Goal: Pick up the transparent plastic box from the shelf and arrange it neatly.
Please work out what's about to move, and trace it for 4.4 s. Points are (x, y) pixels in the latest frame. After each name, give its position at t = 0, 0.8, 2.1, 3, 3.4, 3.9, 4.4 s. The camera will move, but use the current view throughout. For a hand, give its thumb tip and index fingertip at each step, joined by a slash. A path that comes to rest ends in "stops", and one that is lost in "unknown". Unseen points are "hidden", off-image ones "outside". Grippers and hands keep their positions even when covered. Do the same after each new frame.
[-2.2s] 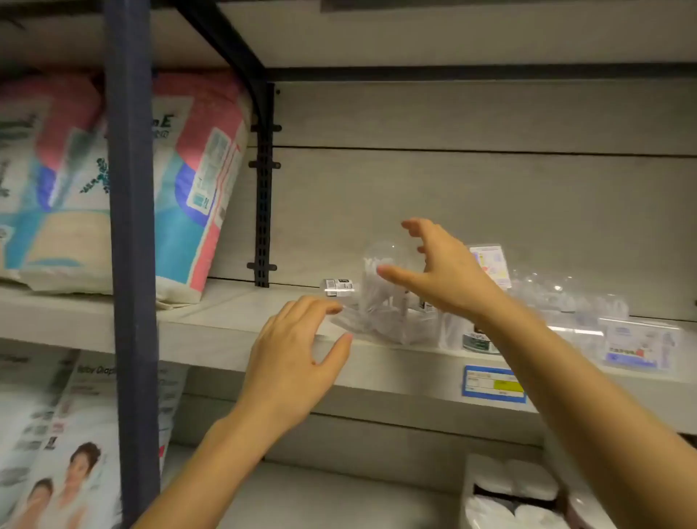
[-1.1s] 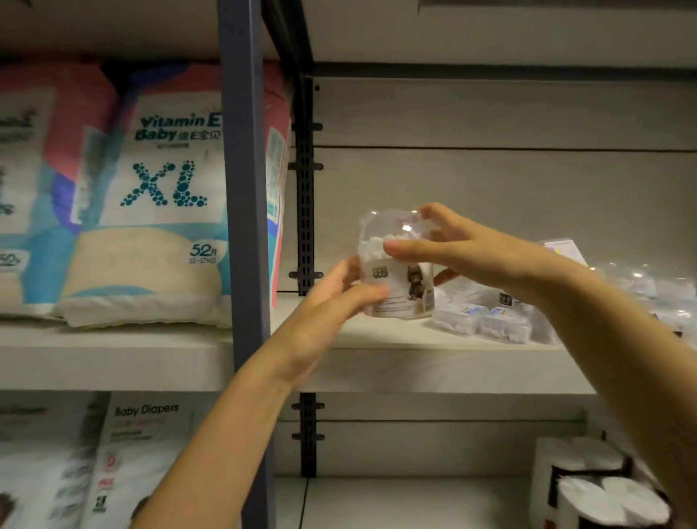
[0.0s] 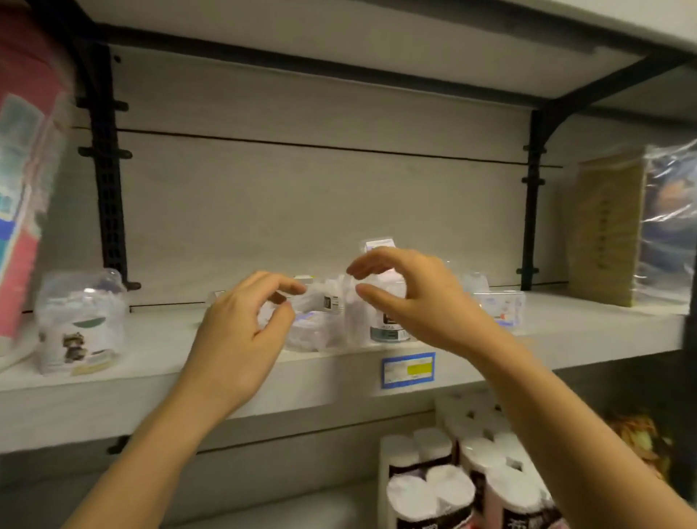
clear floss box with purple label: (499, 312) (499, 312) (546, 268) (582, 299) (595, 281) (612, 299) (631, 299)
left hand: (288, 300)/(308, 288) (456, 297)/(446, 289) (572, 295)/(552, 274) (569, 304)/(554, 295) (605, 271)/(583, 250) (577, 312)/(562, 299) (511, 267)/(509, 264)
right hand: (354, 283)/(343, 270) (513, 308)/(498, 280) (586, 247)/(540, 238) (592, 287)/(579, 274) (605, 299)/(575, 273) (660, 303)/(600, 309) (613, 292)/(569, 271)

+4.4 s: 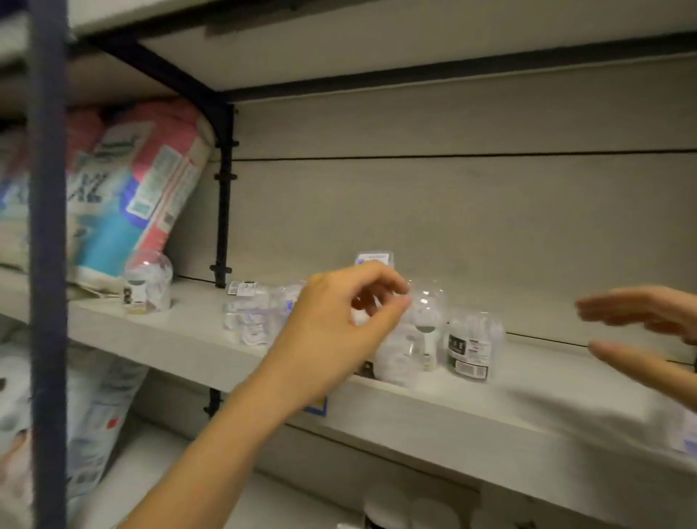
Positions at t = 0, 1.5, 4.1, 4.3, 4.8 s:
clear floss box with purple label: (375, 263) (287, 279) hidden hidden hidden
clear floss box with purple label: (285, 309) (285, 309) (285, 309) (285, 309) (264, 293)
left hand: (408, 301)/(413, 298) (218, 264)/(247, 249) (215, 303)/(215, 305) (206, 296)/(212, 297) (205, 283)/(215, 281)
right hand: (609, 395)/(572, 337) (240, 279)/(256, 266) (271, 328)/(278, 311) (266, 287)/(254, 256) (264, 287)/(259, 259)

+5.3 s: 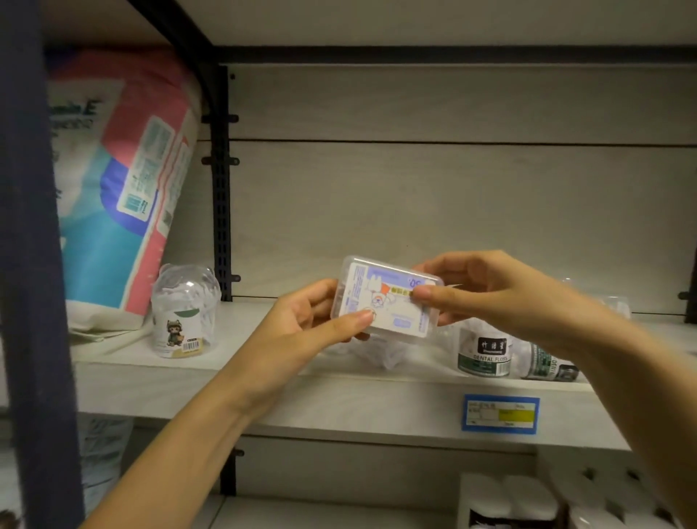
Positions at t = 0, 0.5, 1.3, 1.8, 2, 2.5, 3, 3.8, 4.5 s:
clear floss box with purple label: (387, 299) (245, 304) (215, 322) (233, 302) (238, 299) (244, 301) (270, 291) (290, 305) (362, 298)
clear floss box with purple label: (381, 345) (381, 345) (371, 324) (332, 290) (350, 298) (303, 307) (335, 309) (333, 298) (369, 323)
left hand: (373, 316)/(379, 287) (244, 300)/(251, 283) (211, 319)/(239, 301) (236, 300)/(250, 284) (235, 299)/(253, 285) (239, 310)/(267, 290) (288, 274)/(296, 264) (315, 256)/(326, 267) (346, 392)/(355, 278)
right hand: (424, 298)/(399, 286) (405, 294)/(388, 282) (380, 357)/(348, 295) (340, 261)/(325, 300) (372, 291)/(342, 313) (330, 312)/(315, 313) (366, 295)/(348, 303) (367, 277)/(353, 294) (392, 321)/(404, 277)

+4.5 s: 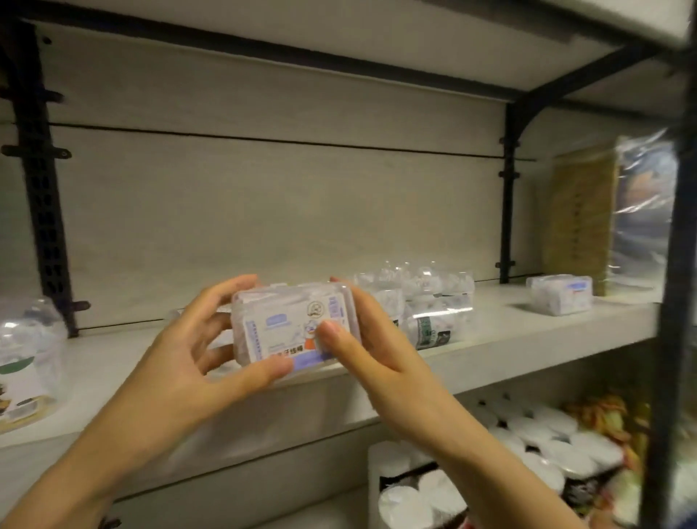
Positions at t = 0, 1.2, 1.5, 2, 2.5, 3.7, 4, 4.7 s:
clear floss box with purple label: (290, 305) (511, 284) (510, 292) (516, 291) (525, 297) stops
clear floss box with purple label: (297, 329) (543, 300) (540, 307) stops
clear floss box with purple label: (244, 343) (244, 343) (244, 343) (244, 343) hidden (233, 333) (221, 314) (391, 333)
left hand: (289, 407)/(273, 285) (554, 303)/(525, 288) (554, 308)/(521, 293) (557, 306)/(523, 291) (490, 240)/(475, 229) (157, 324)/(159, 312) (175, 317)/(197, 330) (383, 327)/(369, 295)
right hand: (317, 323)/(318, 278) (565, 296)/(529, 271) (565, 306)/(527, 283) (572, 302)/(529, 284) (587, 246)/(545, 245) (202, 357)/(246, 336) (158, 373)/(220, 254) (413, 339)/(403, 309)

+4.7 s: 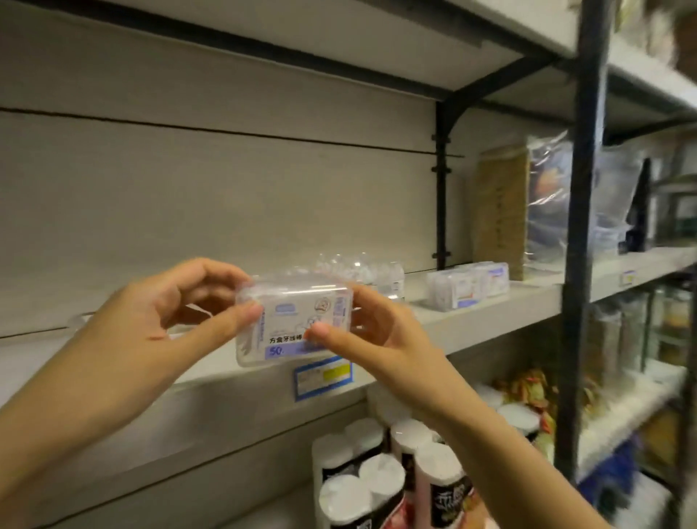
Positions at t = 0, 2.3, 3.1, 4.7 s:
left hand: (257, 314)/(262, 284) (358, 374)/(342, 366) (141, 383)/(140, 370) (519, 319)/(502, 279)
right hand: (314, 326)/(310, 297) (476, 277)/(453, 272) (319, 294)/(294, 291) (538, 308)/(509, 279)

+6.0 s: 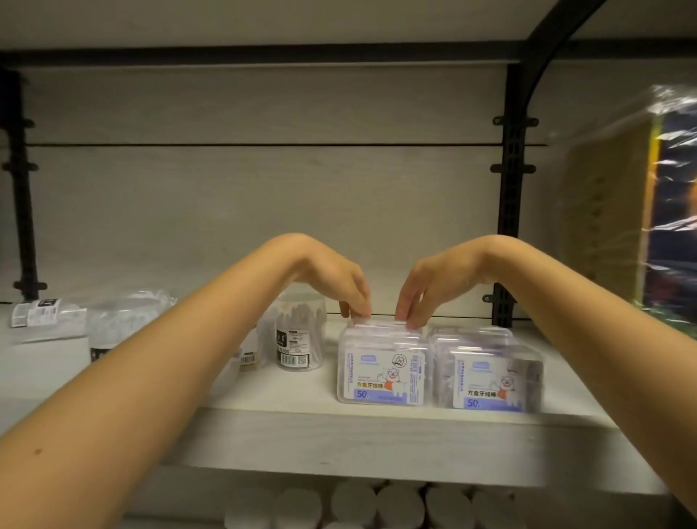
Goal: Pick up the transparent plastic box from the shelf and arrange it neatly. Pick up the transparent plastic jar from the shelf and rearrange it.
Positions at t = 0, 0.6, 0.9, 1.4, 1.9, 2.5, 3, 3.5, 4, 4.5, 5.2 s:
clear floss box with purple label: (489, 380) (488, 379) (489, 379) (437, 387) hidden hidden hidden hidden hidden hidden hidden
clear floss jar with black and green label: (300, 332) (300, 332) (300, 332) (300, 332) (302, 318) outside outside outside outside outside outside
left hand: (373, 315)/(367, 324) (389, 371)/(400, 338) (397, 376)/(398, 336) (74, 252)/(90, 256) outside outside outside outside outside outside outside
right hand: (408, 326)/(396, 322) (505, 385)/(458, 338) (497, 389)/(454, 337) (306, 306)/(308, 274) (281, 319)/(302, 274) outside outside outside outside outside (63, 345)/(84, 300)

